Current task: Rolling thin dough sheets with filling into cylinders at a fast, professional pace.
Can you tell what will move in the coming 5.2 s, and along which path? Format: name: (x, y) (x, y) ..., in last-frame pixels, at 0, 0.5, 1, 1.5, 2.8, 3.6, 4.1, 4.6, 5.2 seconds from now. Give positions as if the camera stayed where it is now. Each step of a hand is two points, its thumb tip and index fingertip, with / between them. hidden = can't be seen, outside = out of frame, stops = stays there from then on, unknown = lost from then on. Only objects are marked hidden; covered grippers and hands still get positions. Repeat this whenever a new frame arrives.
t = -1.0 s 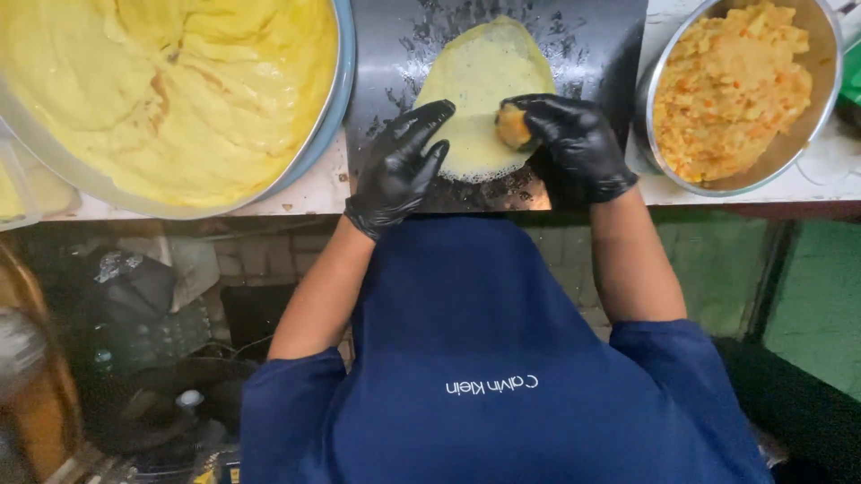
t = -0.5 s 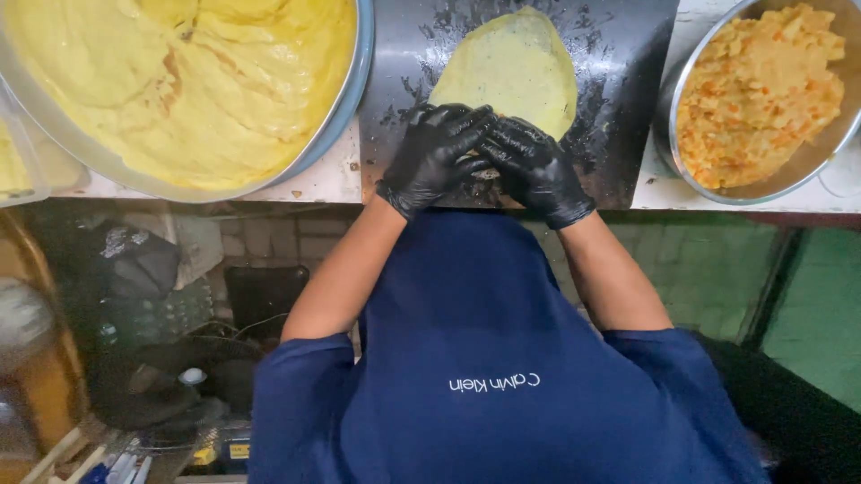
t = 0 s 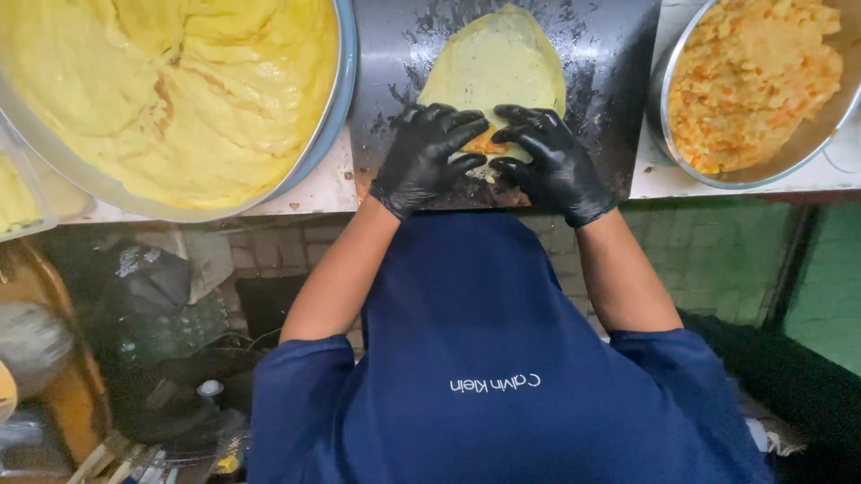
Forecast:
portion of orange vegetable filling: (487, 141) (506, 141) (493, 139) (490, 139) (487, 138) (487, 138) (487, 138) (487, 138) hidden
left hand: (483, 161)/(484, 127) (501, 165)/(505, 134) (487, 155)/(487, 128) (471, 160)/(473, 128) (487, 162)/(481, 161) (463, 151)/(464, 128) (463, 162)/(465, 145) (483, 154)/(468, 154) (461, 100)/(456, 80)
right hand: (489, 164)/(494, 138) (597, 145)/(605, 131) (685, 93)/(677, 98) (528, 133)/(533, 119) (519, 164)/(532, 134) (514, 174)/(519, 154) (490, 174)/(511, 162) (494, 167)/(500, 142) (531, 106)/(528, 90)

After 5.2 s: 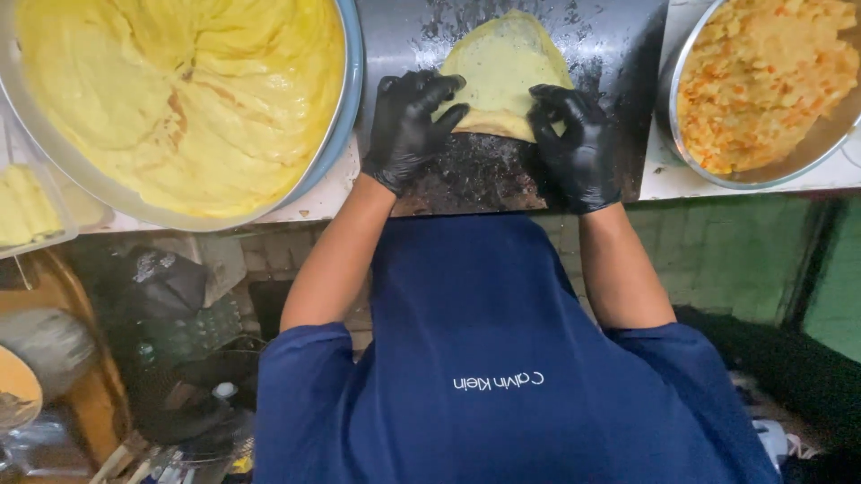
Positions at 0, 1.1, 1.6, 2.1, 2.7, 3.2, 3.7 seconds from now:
thin yellow dough sheet: (503, 81) (503, 82) (500, 74) (505, 68) (506, 67) stops
left hand: (466, 104)/(461, 85) (475, 129)/(467, 116) (479, 148)/(488, 135) (495, 76)/(484, 37) (492, 92)/(494, 83) (481, 88)/(486, 73) (482, 101)/(486, 70)
right hand: (536, 109)/(533, 93) (521, 152)/(531, 130) (496, 155)/(500, 127) (523, 68)/(538, 39) (507, 123)/(521, 94) (527, 86)/(524, 78) (514, 106)/(519, 79)

